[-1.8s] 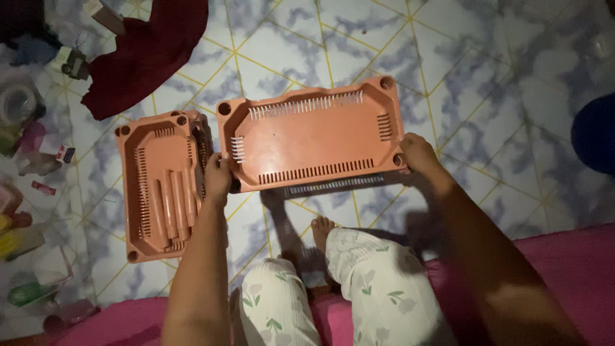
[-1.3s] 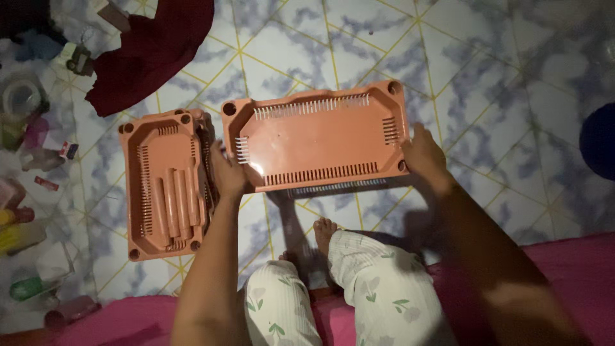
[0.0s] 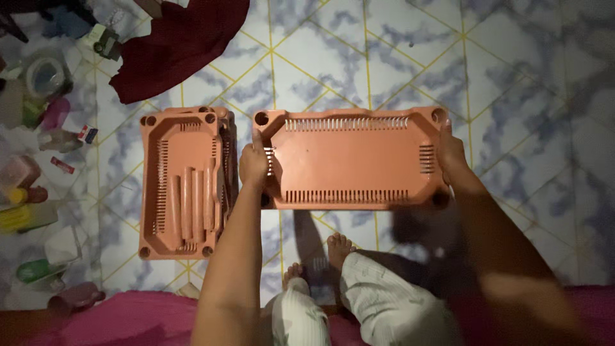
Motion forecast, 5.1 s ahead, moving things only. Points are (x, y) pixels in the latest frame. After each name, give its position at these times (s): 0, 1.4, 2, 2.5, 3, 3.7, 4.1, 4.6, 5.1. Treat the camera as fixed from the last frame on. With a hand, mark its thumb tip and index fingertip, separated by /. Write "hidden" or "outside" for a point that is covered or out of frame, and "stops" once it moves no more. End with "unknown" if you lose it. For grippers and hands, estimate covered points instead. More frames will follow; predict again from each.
salmon plastic rack tray: (352, 160) (352, 159) (350, 150) (352, 153) (350, 144) (353, 156) (356, 157) (363, 152) (363, 152)
left hand: (256, 130)/(259, 148) (258, 129)/(264, 154) (258, 127)/(260, 151) (268, 155)/(259, 169) (250, 155)/(253, 169) (259, 129)/(264, 143) (258, 131)/(267, 146) (241, 167)/(237, 177) (219, 200)/(213, 206)
right hand: (447, 117)/(431, 137) (444, 119)/(426, 142) (443, 116)/(432, 142) (441, 158)/(434, 175) (434, 173)/(439, 174) (445, 128)/(447, 125) (447, 139)/(448, 137) (459, 142)/(469, 140) (340, 143)/(346, 140)

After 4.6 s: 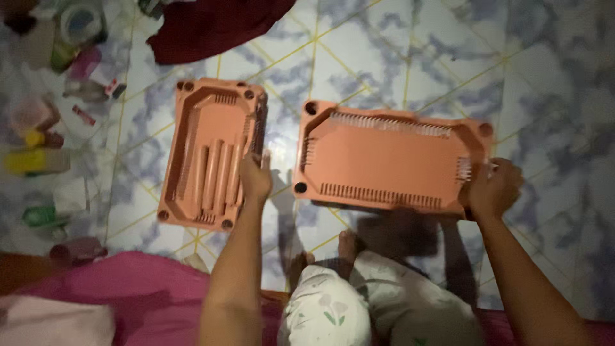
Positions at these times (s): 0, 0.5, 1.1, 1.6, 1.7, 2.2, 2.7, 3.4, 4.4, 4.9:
salmon plastic rack tray: (392, 161) (392, 161) (392, 161) (392, 161) (392, 161) (392, 161) (398, 156) (398, 152) stops
salmon plastic tube: (234, 173) (234, 173) (222, 160) (286, 131) (314, 121) (352, 106) (352, 73) (327, 61) (319, 81) (319, 82)
left hand: (267, 153)/(260, 163) (238, 182)/(230, 187) (227, 183)/(218, 184) (259, 156)/(262, 160) (279, 140)/(279, 148) (308, 119)/(311, 123) (298, 119)/(307, 134) stops
right hand: (483, 166)/(492, 166) (377, 147)/(383, 145) (254, 147)/(255, 161) (308, 103)/(310, 111) (338, 93)/(337, 103) (420, 68)/(360, 91) (428, 26)/(364, 60) (352, 15)/(332, 50) (328, 46)/(316, 77) (328, 46)/(315, 77)

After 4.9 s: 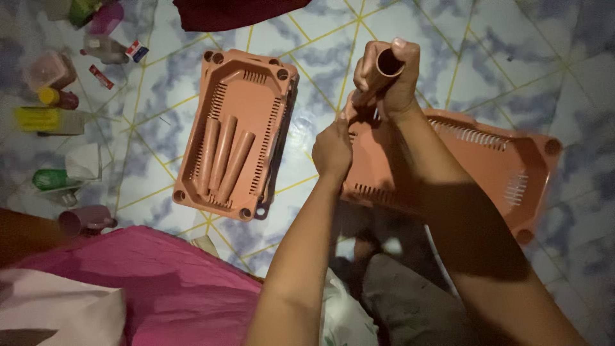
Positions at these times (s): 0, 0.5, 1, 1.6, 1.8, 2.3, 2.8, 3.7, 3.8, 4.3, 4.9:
salmon plastic rack tray: (449, 165) (448, 163) (449, 161) (443, 170) (442, 166) (445, 172) (448, 172) (445, 176) (445, 177) (449, 167) (449, 167)
salmon plastic tube: (379, 79) (377, 80) (378, 79) (376, 86) (372, 83) (368, 90) (373, 91) (374, 93) (373, 94) (381, 83) (390, 80)
salmon plastic tube: (235, 167) (235, 167) (235, 167) (235, 167) (235, 167) (235, 167) (235, 167) (235, 167) (235, 167) (235, 167) (250, 153)
left hand: (341, 112)/(348, 130) (340, 113)/(345, 124) (341, 112)/(346, 122) (344, 115)/(346, 131) (342, 114)/(347, 131) (348, 116)/(354, 129) (347, 116)/(350, 135) (346, 119)/(348, 138) (348, 119)/(349, 137) (320, 122)/(322, 128) (245, 169)/(234, 170)
right hand: (399, 37)/(371, 71) (395, 38)/(368, 76) (391, 42)/(368, 78) (397, 38)/(366, 80) (391, 46)/(363, 82) (379, 59)/(363, 88) (380, 60)/(367, 89) (389, 64)/(368, 89) (387, 63)/(367, 90) (402, 52)/(376, 77) (316, 119)/(313, 128)

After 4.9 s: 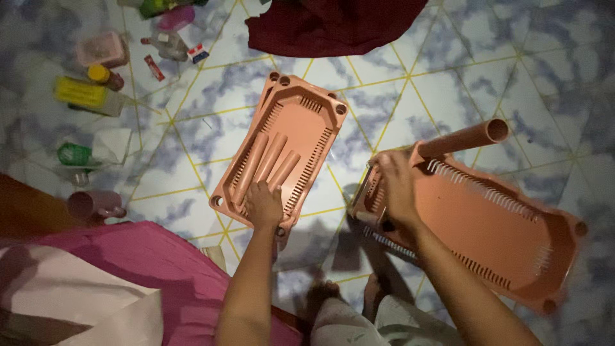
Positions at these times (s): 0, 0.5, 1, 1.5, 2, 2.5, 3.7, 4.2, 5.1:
salmon plastic rack tray: (480, 229) (480, 229) (480, 229) (484, 234) (462, 216) (461, 216) (471, 222) (466, 227) (512, 251)
salmon plastic tube: (463, 139) (463, 139) (463, 139) (463, 139) (463, 139) (463, 139) (463, 139) (463, 139) (472, 152)
salmon plastic tube: (283, 172) (294, 168) (489, 215) (557, 279) (491, 280) (493, 267) (462, 269) (465, 279) (453, 267)
left hand: (279, 187)/(265, 185) (296, 183)/(283, 183) (436, 224)/(414, 199) (423, 208)/(409, 203) (374, 199)/(368, 197) (373, 199)/(372, 199) (378, 188)/(380, 202) (394, 171)/(380, 184) (497, 136)/(481, 148)
right hand: (386, 160)/(375, 166) (368, 159)/(357, 170) (539, 181)/(465, 173) (571, 216)/(518, 220) (492, 223)/(465, 229) (498, 216)/(468, 223) (441, 238)/(413, 242) (440, 249)/(412, 252) (437, 241)/(409, 245)

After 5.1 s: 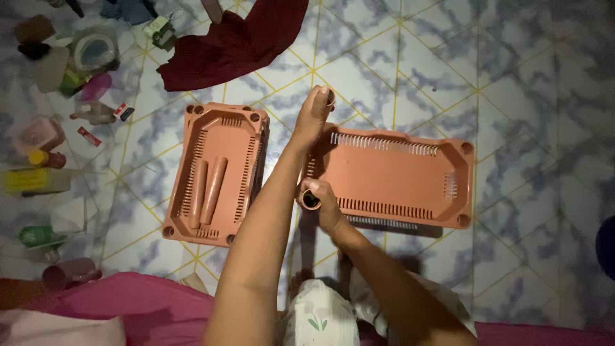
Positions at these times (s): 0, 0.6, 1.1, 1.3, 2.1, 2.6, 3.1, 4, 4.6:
salmon plastic tube: (213, 190) (213, 190) (213, 190) (213, 190) (213, 190) (213, 190) (213, 190) (206, 180) (321, 37)
left hand: (326, 88)/(331, 102) (323, 86)/(328, 102) (323, 89)/(331, 104) (322, 92)/(330, 101) (321, 85)/(330, 102) (322, 88)/(330, 103) (279, 123)/(283, 118) (219, 213)/(209, 208) (303, 126)/(293, 97)
right hand: (314, 186)/(304, 200) (310, 187)/(303, 203) (311, 188)/(302, 203) (313, 188)/(302, 203) (310, 186)/(302, 203) (311, 187)/(304, 206) (315, 186)/(307, 183) (333, 135)/(326, 137) (443, 109)/(404, 99)

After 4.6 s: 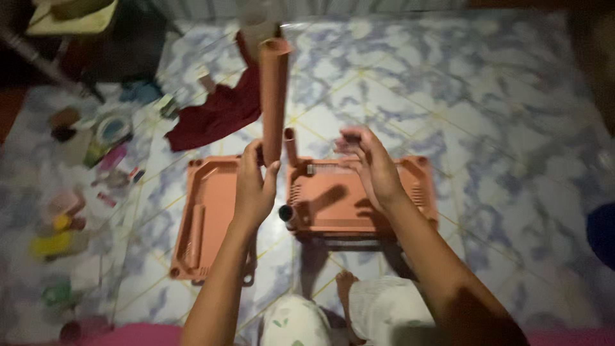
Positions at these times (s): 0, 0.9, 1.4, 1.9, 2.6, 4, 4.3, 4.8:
salmon plastic rack tray: (361, 197) (361, 197) (348, 202) (348, 201) (355, 199) (353, 203) (352, 202) (348, 206)
salmon plastic tube: (273, 101) (511, 192) (480, 221) (470, 225) (466, 226) (464, 228) (463, 226) (455, 229)
left hand: (274, 163)/(264, 143) (414, 209)/(406, 194) (398, 223)/(388, 229) (394, 223)/(387, 233) (398, 216)/(399, 237) (397, 219)/(396, 237) (399, 216)/(395, 233) (395, 221)/(393, 238)
right hand: (367, 135)/(344, 133) (538, 175)/(477, 181) (504, 211)/(451, 220) (478, 213)/(441, 228) (473, 217)/(441, 230) (460, 214)/(443, 227) (460, 211)/(444, 225) (449, 215)/(437, 232)

